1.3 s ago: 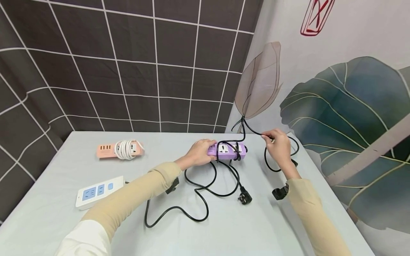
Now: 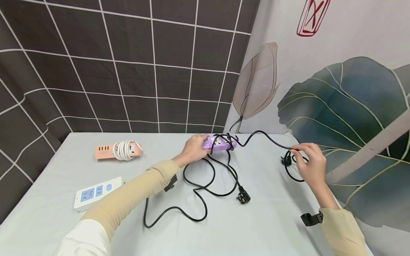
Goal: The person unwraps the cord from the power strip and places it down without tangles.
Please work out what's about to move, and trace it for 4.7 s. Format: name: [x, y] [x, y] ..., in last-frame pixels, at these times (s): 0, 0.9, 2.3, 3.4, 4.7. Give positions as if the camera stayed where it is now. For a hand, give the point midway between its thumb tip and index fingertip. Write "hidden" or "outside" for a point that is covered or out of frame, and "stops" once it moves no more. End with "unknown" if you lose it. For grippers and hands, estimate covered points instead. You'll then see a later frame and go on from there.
right hand: [296, 149] [281, 163] [236, 142] [240, 151] [252, 144]

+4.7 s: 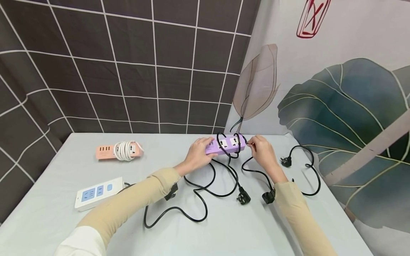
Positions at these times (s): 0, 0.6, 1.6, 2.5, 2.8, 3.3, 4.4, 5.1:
purple power strip with black cord: [224, 145] [224, 146] [215, 145] [214, 143] [214, 143] [217, 143] [221, 139] [223, 140]
left hand: [218, 146] [219, 147] [210, 146] [208, 144] [209, 144] [212, 144] [215, 141] [218, 141]
right hand: [253, 145] [257, 139] [266, 143] [277, 151] [279, 150] [274, 150] [245, 141] [248, 138]

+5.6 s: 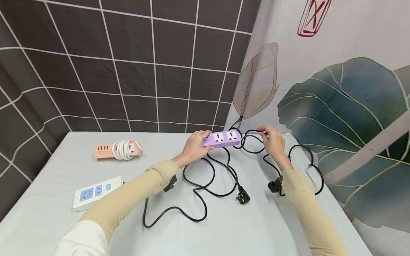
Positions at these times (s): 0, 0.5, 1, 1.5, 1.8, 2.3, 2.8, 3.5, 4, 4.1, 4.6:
purple power strip with black cord: [220, 139] [215, 133] [207, 134] [200, 136] [199, 138] [198, 139] [198, 140] [197, 141] [192, 140] stops
left hand: [215, 140] [210, 134] [202, 135] [196, 137] [193, 138] [190, 140] [190, 141] [189, 142] [188, 145] [187, 146] [170, 148]
right hand: [262, 131] [274, 130] [285, 130] [287, 138] [276, 141] [266, 151] [262, 151] [257, 148] [246, 144] [244, 143] [224, 137]

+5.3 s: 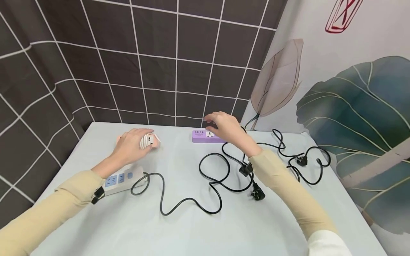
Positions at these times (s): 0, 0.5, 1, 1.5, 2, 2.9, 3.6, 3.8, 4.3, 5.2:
left hand: [153, 138] [134, 134] [127, 139] [130, 142] [133, 144] [136, 146] stops
right hand: [208, 124] [186, 119] [171, 118] [164, 120] [162, 124] [144, 134] [144, 136] [143, 138] [143, 142] [143, 142]

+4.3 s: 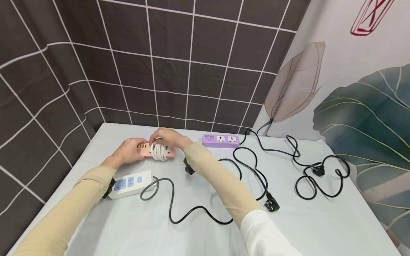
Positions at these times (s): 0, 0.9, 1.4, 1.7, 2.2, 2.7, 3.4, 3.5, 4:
pink power strip with white cord: [154, 150] [154, 150] [156, 151] [156, 151] [157, 151] [158, 151] [156, 144] [156, 144] [151, 140]
left hand: [146, 151] [148, 149] [149, 149] [149, 148] [151, 149] [152, 149] [150, 144] [149, 143] [144, 142]
right hand: [153, 144] [153, 145] [151, 144] [151, 143] [154, 143] [156, 144] [167, 145] [167, 144] [171, 145]

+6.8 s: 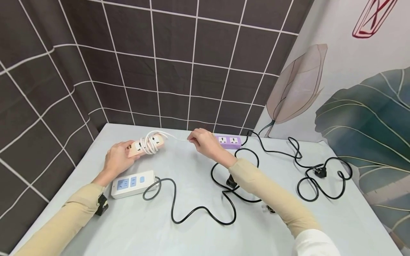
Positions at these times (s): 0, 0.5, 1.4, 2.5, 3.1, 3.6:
right hand: [192, 140] [192, 150] [185, 161] [164, 143] [171, 153] [181, 146]

